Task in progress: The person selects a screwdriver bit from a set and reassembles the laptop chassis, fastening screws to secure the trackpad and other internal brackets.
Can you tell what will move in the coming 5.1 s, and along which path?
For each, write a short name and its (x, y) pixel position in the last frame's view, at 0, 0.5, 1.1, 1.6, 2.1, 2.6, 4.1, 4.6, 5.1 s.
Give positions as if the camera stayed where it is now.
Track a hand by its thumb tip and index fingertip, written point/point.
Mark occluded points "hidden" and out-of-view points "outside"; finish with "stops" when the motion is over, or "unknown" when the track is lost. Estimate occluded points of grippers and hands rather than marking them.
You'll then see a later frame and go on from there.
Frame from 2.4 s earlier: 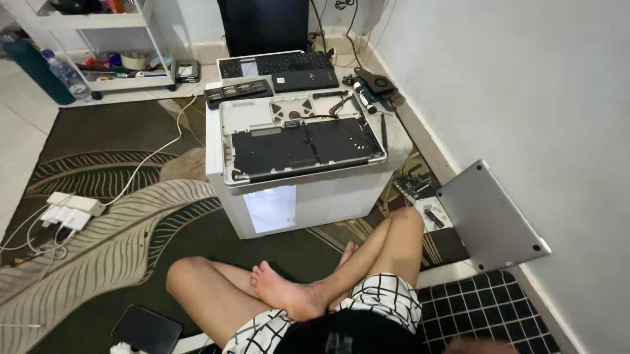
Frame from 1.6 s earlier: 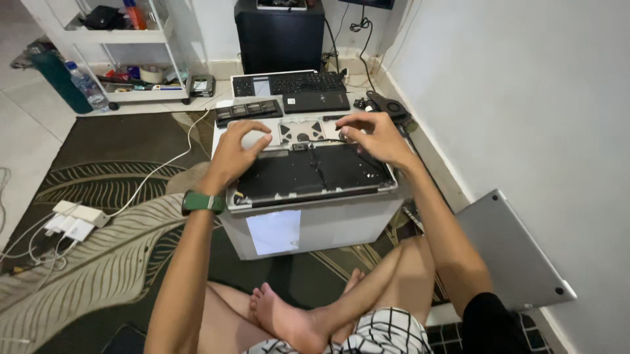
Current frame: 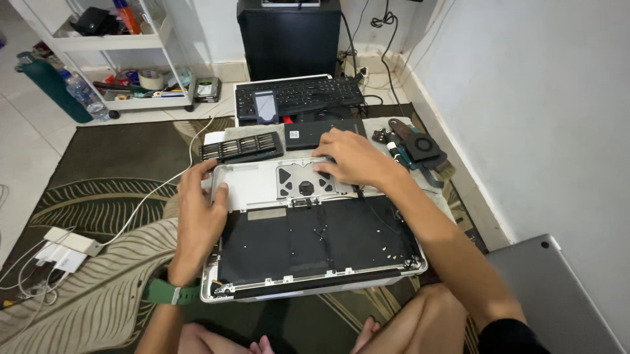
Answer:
silver laptop with exposed internals: (310, 224) (312, 222) (311, 224) (313, 220) (311, 219) (316, 217) (325, 202) (320, 213) (298, 209)
left hand: (224, 188)/(215, 163) (224, 182)/(202, 158) (264, 183)/(268, 164) (294, 154)/(294, 162) (294, 155)/(290, 167) (299, 156)/(296, 159) (302, 163)/(309, 153) (293, 177)/(302, 163) (155, 339)/(156, 327)
right hand: (318, 167)/(320, 160) (321, 156)/(326, 157) (319, 158)/(315, 159) (313, 156)/(317, 156) (325, 158)/(317, 152) (317, 159)/(314, 154) (305, 157)/(310, 156) (305, 163)/(312, 161) (310, 160)/(301, 157)

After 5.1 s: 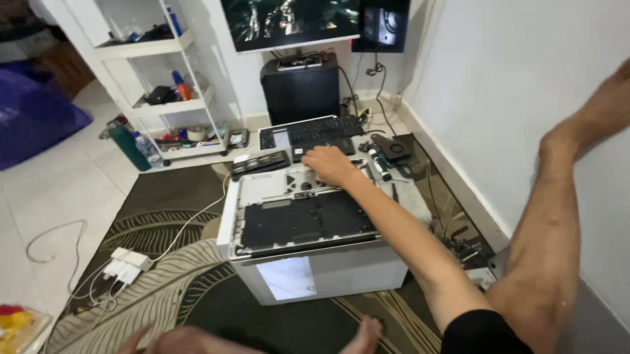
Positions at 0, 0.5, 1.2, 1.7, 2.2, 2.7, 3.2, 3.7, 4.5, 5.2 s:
silver laptop with exposed internals: (307, 206) (303, 210) (291, 198) (303, 198) (313, 199) (303, 201) (320, 208) (324, 207) (314, 192) (314, 191)
left hand: (196, 317)/(196, 314) (219, 338)/(227, 336) (113, 206)/(91, 196) (176, 286)/(154, 289) (129, 281)/(101, 243) (154, 212)/(141, 212) (250, 324)/(241, 324) (295, 165)/(299, 163) (290, 160)/(290, 159) (304, 156)/(311, 162)
right hand: (316, 170)/(309, 167) (316, 176)/(309, 173) (304, 164)/(297, 162) (313, 169)/(305, 165) (321, 166)/(318, 165) (312, 167)/(310, 164) (317, 166)/(318, 166) (313, 164)/(318, 163) (323, 161)/(321, 164) (314, 154)/(319, 159)

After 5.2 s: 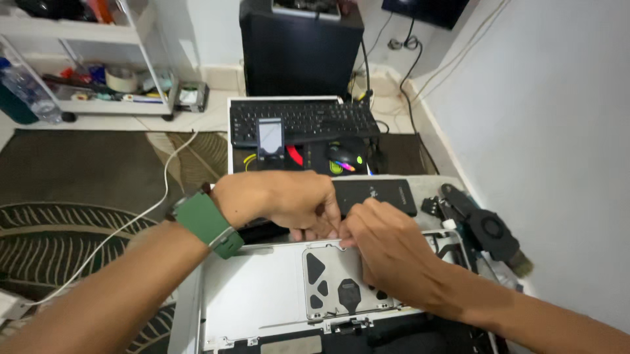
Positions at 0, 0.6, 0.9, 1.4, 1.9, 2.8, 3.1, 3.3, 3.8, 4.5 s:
silver laptop with exposed internals: (345, 323) (348, 322) (349, 325) (336, 345) (348, 337) outside outside outside outside outside
left hand: (326, 232)/(336, 242) (326, 230)/(321, 233) (324, 231)/(327, 235) (296, 236)/(294, 243) (258, 246)/(261, 239) (202, 202)/(253, 240) (202, 208)/(248, 246) (209, 213)/(252, 247) (205, 254)/(258, 279) outside
right hand: (347, 232)/(355, 243) (349, 225)/(360, 242) (360, 220)/(366, 239) (352, 240)/(353, 249) (348, 273)/(348, 228) (408, 312)/(429, 274) outside outside outside/(497, 282) outside/(617, 335)

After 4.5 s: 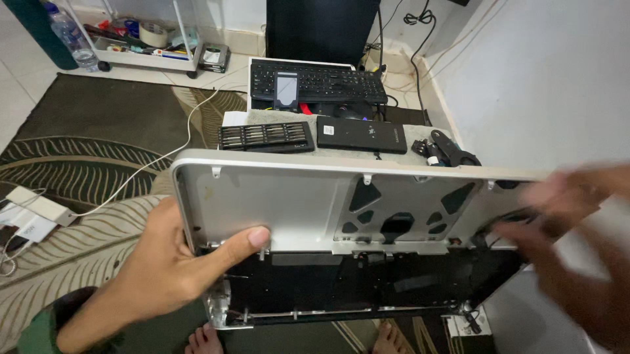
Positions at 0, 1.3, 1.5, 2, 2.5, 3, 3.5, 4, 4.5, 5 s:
silver laptop with exposed internals: (364, 251) (344, 224) (341, 225) (339, 229) (341, 234) stops
left hand: (264, 236)/(271, 207) (271, 195)/(234, 111) (273, 195)/(233, 124) (274, 202)/(237, 145) (264, 191)/(253, 131) (263, 154)/(259, 114) (276, 154)/(269, 127) (276, 153)/(268, 125) (278, 152)/(269, 125) (282, 158)/(272, 126)
right hand: (512, 246)/(515, 186) (346, 185)/(324, 196) (341, 188)/(319, 198) (330, 203)/(315, 204) (324, 208)/(320, 211) (327, 206)/(334, 207) (316, 145)/(314, 143) (309, 136)/(306, 138) (334, 200)/(328, 202) (336, 204)/(338, 206)

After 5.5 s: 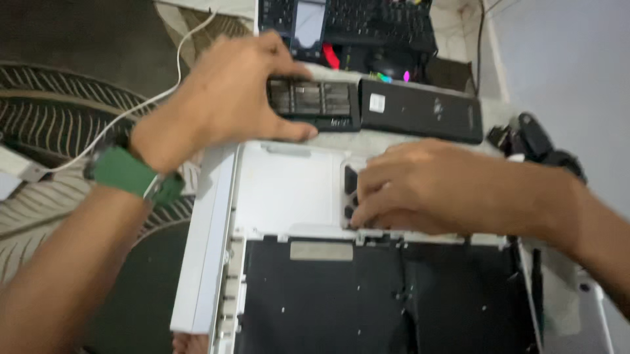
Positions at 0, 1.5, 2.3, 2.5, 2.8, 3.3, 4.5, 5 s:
left hand: (314, 134)/(306, 77) (311, 139)/(308, 84) (313, 143)/(309, 84) (311, 145)/(309, 85) (313, 143)/(309, 84) (314, 148)/(311, 85) (349, 214)/(343, 184) (325, 226)/(308, 256)
right hand: (370, 229)/(354, 230) (361, 133)/(352, 133) (357, 225)/(339, 228) (358, 222)/(353, 230) (356, 228)/(357, 233) (363, 198)/(365, 201) (407, 276)/(366, 240) (496, 241)/(465, 230)

